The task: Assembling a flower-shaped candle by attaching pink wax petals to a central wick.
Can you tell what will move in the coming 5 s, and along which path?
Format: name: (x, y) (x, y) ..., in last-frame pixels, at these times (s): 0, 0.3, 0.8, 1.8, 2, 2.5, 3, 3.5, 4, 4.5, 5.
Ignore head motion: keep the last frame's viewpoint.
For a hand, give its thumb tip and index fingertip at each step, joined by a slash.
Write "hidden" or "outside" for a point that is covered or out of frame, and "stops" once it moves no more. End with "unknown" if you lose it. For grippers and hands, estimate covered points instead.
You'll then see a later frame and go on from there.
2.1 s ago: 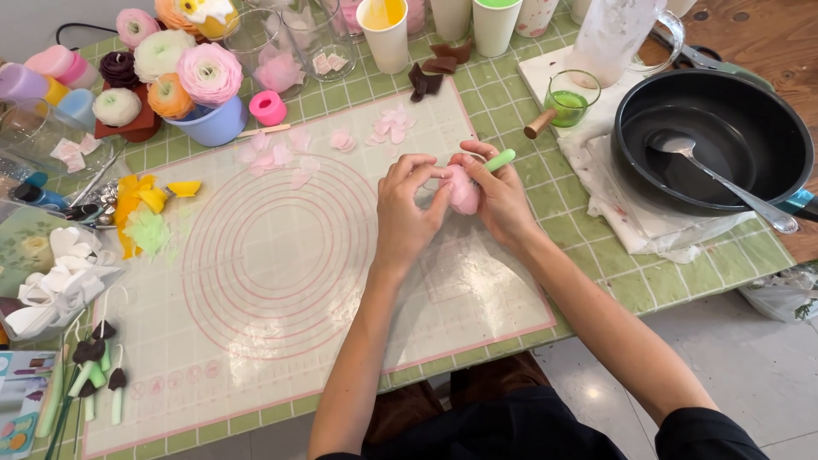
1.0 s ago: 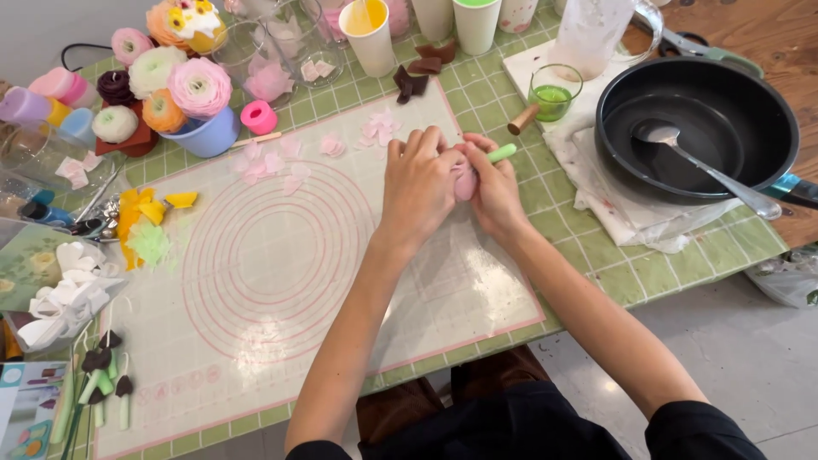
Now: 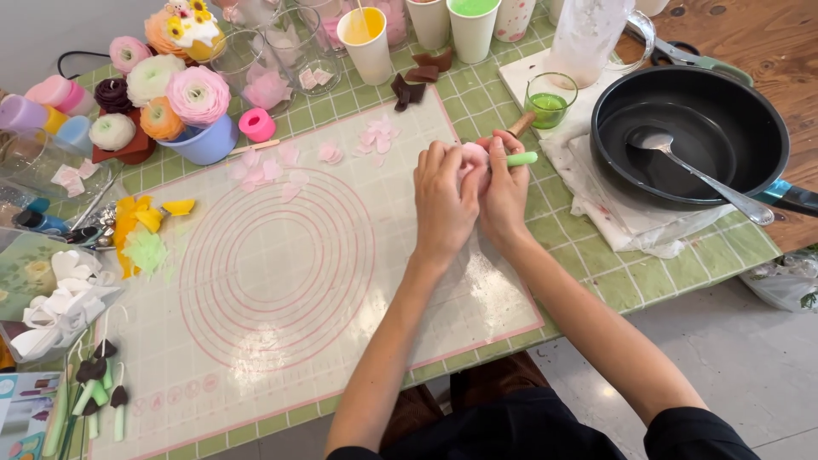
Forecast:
pink wax flower candle with green stem: (474, 161) (473, 173) (488, 178) (455, 181) (460, 180) (463, 187) (467, 190) (459, 197) stops
thin pink wax petal: (290, 192) (290, 192) (290, 192) (290, 192) (290, 192) (290, 192) (290, 192) (288, 188) (517, 96) (527, 97) (537, 99)
left hand: (484, 167)/(480, 164) (616, 197)/(614, 176) (490, 230)/(461, 134) (453, 222)/(448, 154) (456, 211)/(445, 154) (451, 203)/(447, 155) (266, 184)/(265, 176) (302, 191)/(292, 176) (505, 94)/(500, 89) (671, 135)/(684, 116) (661, 139)/(665, 129)
right hand: (502, 142)/(495, 132) (496, 142)/(471, 147) (494, 146)/(462, 149) (466, 148)/(423, 165) (471, 146)/(428, 167) (480, 143)/(436, 166) (471, 156)/(446, 170) (464, 160)/(435, 177) (471, 156)/(436, 173) (469, 158)/(442, 174) (471, 156)/(443, 173)

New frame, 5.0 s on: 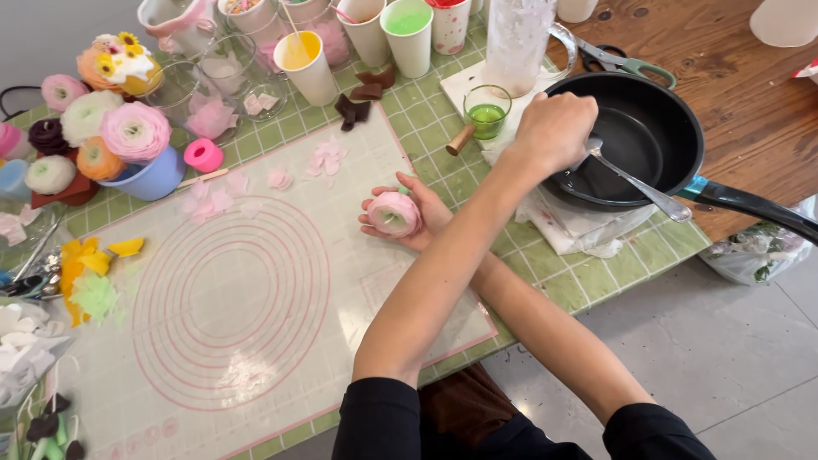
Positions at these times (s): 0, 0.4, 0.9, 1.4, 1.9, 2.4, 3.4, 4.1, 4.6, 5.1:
left hand: (576, 143)/(579, 133) (430, 122)/(431, 115) (375, 204)/(379, 196) (366, 210)/(374, 204) (365, 214)/(372, 206) (359, 214)/(372, 202) (365, 201)/(368, 186) (377, 209)/(371, 185) (382, 212)/(375, 187) (376, 203)/(369, 182)
right hand: (402, 173)/(376, 192) (408, 171)/(373, 191) (398, 174)/(363, 200) (391, 185)/(369, 198) (393, 181)/(369, 198) (391, 184)/(373, 196) (392, 183)/(375, 182) (395, 182)/(381, 175) stops

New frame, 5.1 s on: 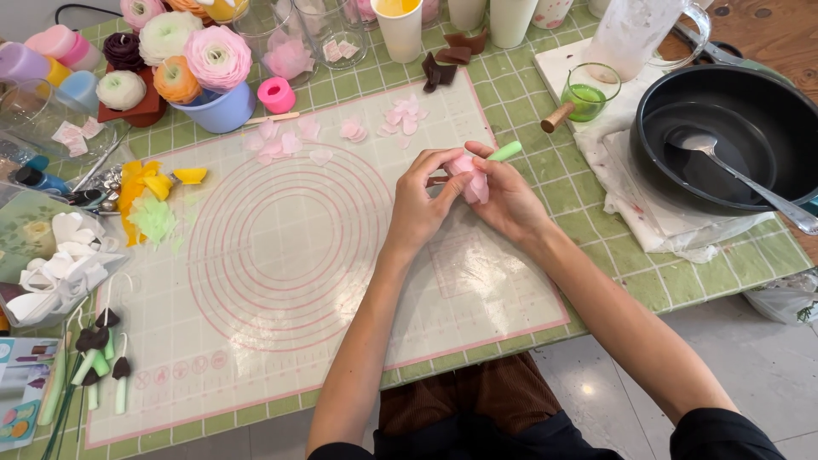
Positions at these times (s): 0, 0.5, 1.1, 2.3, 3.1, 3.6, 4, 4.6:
pink wax flower candle with green stem: (468, 179) (470, 179) (471, 180) (489, 179) (489, 179) (488, 186) (473, 183) (469, 184)
left hand: (469, 174)/(464, 151) (473, 176)/(464, 152) (475, 176)/(464, 153) (508, 219)/(476, 137) (483, 208)/(484, 150) (481, 191)/(486, 173) (361, 133)/(361, 131) (273, 149)/(273, 138)
right hand: (482, 160)/(470, 146) (486, 158)/(469, 147) (486, 151)/(466, 147) (505, 139)/(469, 152) (507, 137)/(471, 148) (492, 149)/(467, 156) (485, 151)/(465, 162) (488, 145)/(459, 160)

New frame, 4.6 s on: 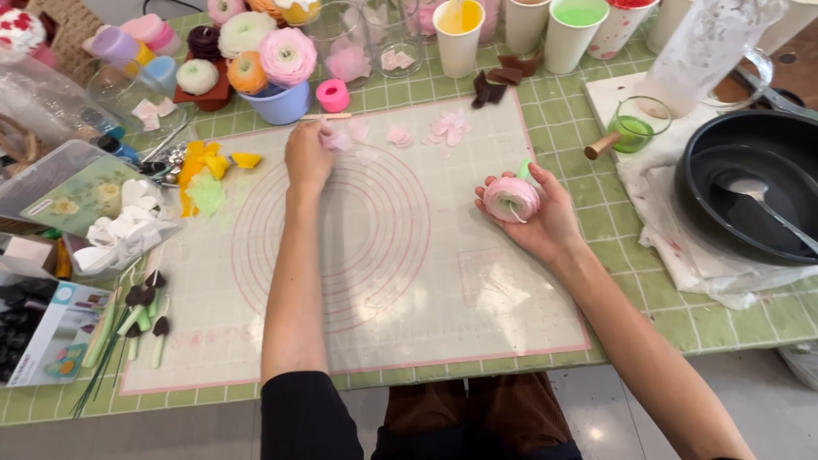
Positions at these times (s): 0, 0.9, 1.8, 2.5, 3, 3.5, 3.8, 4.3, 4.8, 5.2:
thin pink wax petal: (330, 141) (738, 169) hidden (533, 162) hidden hidden hidden hidden hidden hidden
left hand: (327, 145)/(328, 135) (734, 160)/(735, 159) (729, 186)/(741, 182) (532, 150)/(536, 147) (511, 183)/(519, 182) (503, 184)/(512, 181) (502, 185)/(511, 181) (502, 187)/(512, 182) (496, 197)/(507, 188) (497, 203)/(507, 193)
right hand: (536, 164)/(504, 174) (542, 165)/(511, 174) (543, 164)/(515, 173) (550, 163)/(502, 164) (538, 164)/(506, 170) (529, 173)/(510, 171) (531, 171)/(517, 170) (533, 172)/(524, 168) (530, 172)/(522, 169) (524, 179)/(525, 176)

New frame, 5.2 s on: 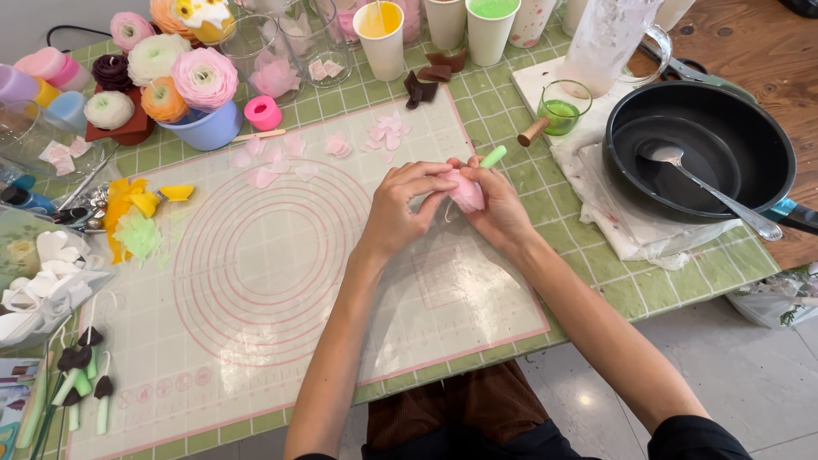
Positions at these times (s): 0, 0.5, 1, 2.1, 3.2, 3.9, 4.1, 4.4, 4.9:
pink wax flower candle with green stem: (465, 190) (458, 189) (456, 192) (460, 196) (465, 185) (468, 172) (465, 171) (468, 178) (471, 184)
left hand: (446, 196)/(453, 185) (445, 188)/(450, 169) (437, 171)/(447, 170) (461, 188)/(459, 171) (462, 225)/(453, 149) (451, 182)/(444, 154) (443, 178)/(442, 152) (440, 183)/(444, 155) (444, 191)/(452, 161)
right hand: (469, 169)/(470, 166) (477, 159)/(464, 165) (486, 152)/(465, 166) (479, 155)/(461, 168) (479, 152)/(434, 162) (488, 147)/(428, 162) (485, 146)/(424, 161) (482, 149)/(427, 164) (475, 160)/(438, 168)

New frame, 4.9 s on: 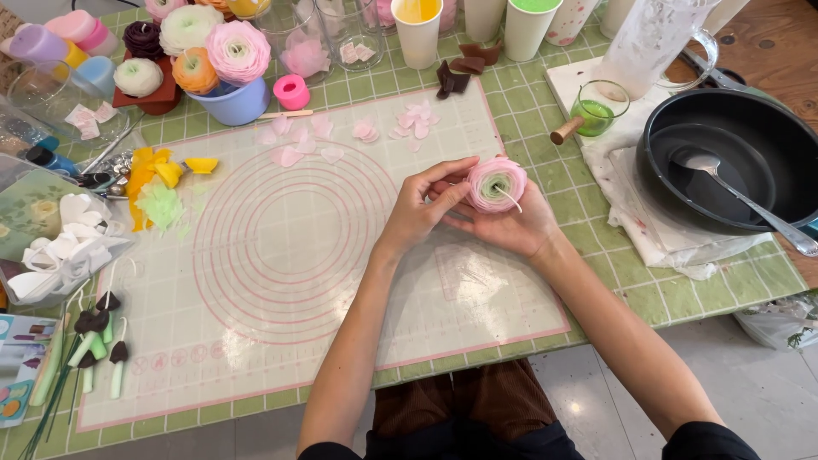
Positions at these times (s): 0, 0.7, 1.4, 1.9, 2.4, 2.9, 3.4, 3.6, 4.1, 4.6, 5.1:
pink wax flower candle with green stem: (496, 184) (496, 183) (492, 186) (490, 184) (490, 184) (488, 184) (486, 186) (485, 192) (479, 201) (476, 202) (468, 207)
left hand: (469, 189)/(478, 160) (471, 194)/(478, 159) (471, 190)/(475, 162) (482, 205)/(472, 154) (484, 210)/(476, 155) (485, 208)/(476, 157) (488, 216)/(478, 160) (471, 188)/(473, 164) (458, 184)/(465, 178) (466, 197)/(470, 178) (460, 199)/(460, 184)
right hand: (500, 161)/(463, 166) (497, 163)/(449, 172) (494, 163)/(449, 172) (491, 166)/(449, 169) (490, 165)/(449, 171) (489, 168)/(452, 174) (487, 170)/(452, 174) (481, 173)/(451, 176) (483, 170)/(444, 188) (483, 167)/(445, 184) (475, 174)/(444, 185)

